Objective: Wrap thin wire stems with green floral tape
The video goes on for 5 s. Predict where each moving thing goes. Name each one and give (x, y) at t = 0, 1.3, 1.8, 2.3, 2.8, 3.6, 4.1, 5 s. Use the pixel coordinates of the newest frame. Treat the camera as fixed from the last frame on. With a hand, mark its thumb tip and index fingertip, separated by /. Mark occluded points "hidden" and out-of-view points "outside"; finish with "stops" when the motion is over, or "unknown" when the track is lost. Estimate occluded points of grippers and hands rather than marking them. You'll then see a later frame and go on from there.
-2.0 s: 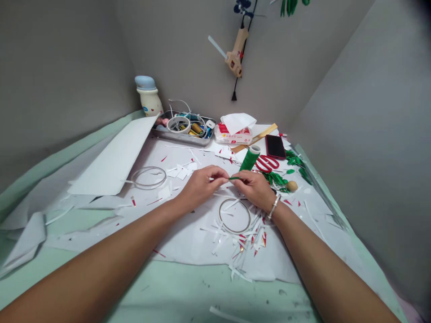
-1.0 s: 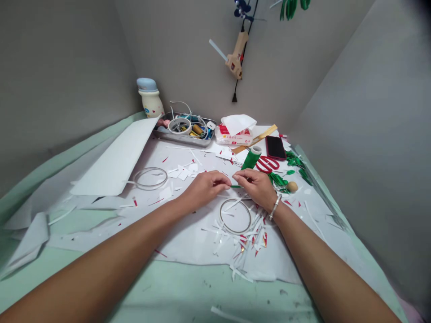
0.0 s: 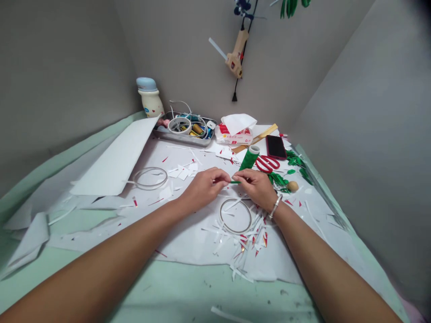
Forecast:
green-wrapped wire stem: (234, 182) (227, 175) (228, 174) (229, 174) (230, 175) (232, 188) (231, 189) (232, 180)
left hand: (225, 183)/(230, 184) (218, 178)/(223, 178) (219, 177)/(223, 177) (220, 177)/(223, 177) (221, 178)/(224, 177) (222, 186)/(228, 188) (221, 187)/(227, 189) (223, 181)/(226, 182)
right hand: (236, 179)/(231, 181) (227, 190)/(223, 192) (226, 191)/(223, 192) (228, 189)/(225, 191) (230, 188)/(226, 190) (235, 179)/(230, 181) (233, 182)/(229, 184) (232, 185)/(229, 188)

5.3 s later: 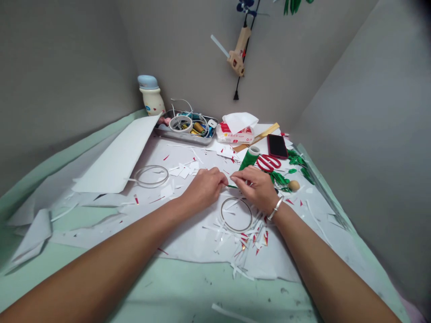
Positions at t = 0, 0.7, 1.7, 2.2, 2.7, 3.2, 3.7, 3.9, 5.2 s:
green-wrapped wire stem: (232, 187) (234, 182) (235, 186) (227, 179) (234, 176) (237, 189) (233, 187) (238, 184) (234, 171)
left hand: (222, 184)/(227, 186) (225, 182)/(229, 183) (225, 185)/(230, 187) (219, 179)/(224, 181) (225, 177)/(228, 178) (227, 187)/(231, 190) (223, 184)/(228, 186) (227, 183)/(232, 185) (224, 174)/(227, 174)
right hand: (234, 180)/(230, 181) (236, 178)/(232, 181) (236, 178)/(232, 179) (228, 189)/(224, 190) (234, 183)/(230, 184) (237, 178)/(233, 180) (235, 181)/(231, 183) (239, 177)/(235, 179) (232, 184)/(228, 186)

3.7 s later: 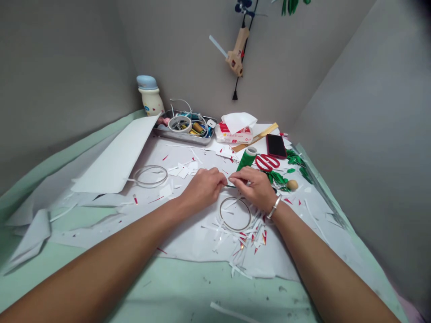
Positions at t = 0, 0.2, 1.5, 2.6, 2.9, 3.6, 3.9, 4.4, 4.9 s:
green-wrapped wire stem: (230, 187) (235, 184) (231, 171) (232, 174) (232, 186) (228, 178) (236, 184) (235, 187) (231, 185)
left hand: (221, 184)/(225, 186) (225, 183)/(230, 184) (221, 174)/(224, 174) (223, 175)/(225, 176) (222, 184)/(227, 186) (220, 179)/(224, 180) (225, 184)/(230, 186) (224, 183)/(228, 186) (222, 183)/(226, 185)

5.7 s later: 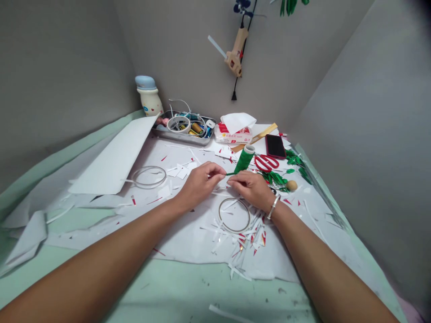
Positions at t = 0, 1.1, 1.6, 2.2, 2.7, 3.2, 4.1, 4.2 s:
green-wrapped wire stem: (231, 174) (233, 177) (234, 184) (233, 177) (233, 182) (235, 185) (233, 180) (229, 175)
left hand: (222, 176)/(224, 177) (223, 178)/(226, 179) (225, 184)/(229, 184) (224, 179)/(227, 179) (224, 182)/(228, 183) (225, 184)/(229, 185) (223, 183)/(227, 182) (221, 178)/(224, 178)
right hand: (231, 183)/(227, 185) (231, 183)/(227, 185) (235, 178)/(231, 180) (233, 180)/(228, 183) (235, 176)/(232, 179) (236, 176)/(232, 178) (234, 179)/(230, 181) (231, 184)/(228, 186)

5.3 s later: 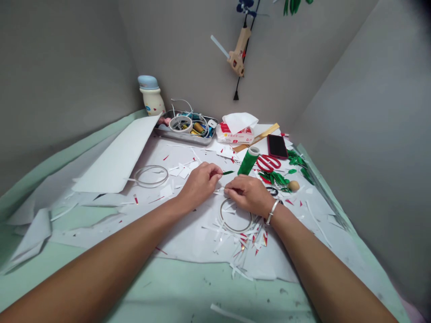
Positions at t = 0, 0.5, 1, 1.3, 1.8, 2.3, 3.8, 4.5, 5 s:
green-wrapped wire stem: (228, 172) (226, 174) (233, 177) (230, 185) (226, 176) (227, 172) (230, 172) (228, 179) (227, 173)
left hand: (219, 175)/(222, 176) (217, 177)/(220, 178) (224, 178)/(227, 179) (222, 183)/(225, 186) (218, 176)/(221, 178) (218, 174)/(220, 176) (222, 174)/(224, 175) (220, 179)/(223, 181) (219, 175)/(221, 177)
right hand: (228, 191)/(226, 194) (226, 192)/(225, 195) (235, 180)/(231, 183) (231, 182)/(227, 184) (228, 187)/(224, 189) stops

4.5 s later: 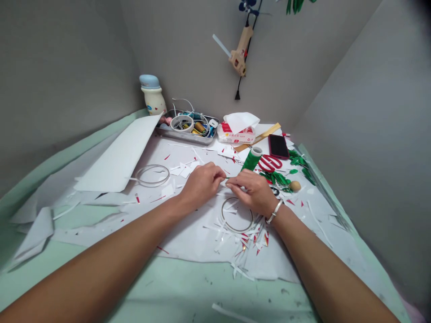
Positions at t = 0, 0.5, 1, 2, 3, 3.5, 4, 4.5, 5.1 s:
green-wrapped wire stem: (230, 179) (229, 173) (230, 171) (234, 174) (237, 184) (234, 175) (229, 181) (232, 172) (228, 172)
left hand: (222, 179)/(225, 180) (221, 175)/(223, 176) (222, 174)/(223, 175) (226, 176)/(228, 176) (228, 185)/(233, 185) (226, 179)/(228, 178) (223, 182)/(226, 183) (223, 174)/(225, 175) (220, 173)/(222, 175)
right hand: (230, 187)/(226, 188) (229, 188)/(226, 189) (228, 191)/(225, 193) (234, 184)/(230, 187) (240, 175)/(237, 178) (237, 181)/(234, 184) (232, 184)/(229, 186) (232, 187)/(228, 189) (230, 189)/(227, 191)

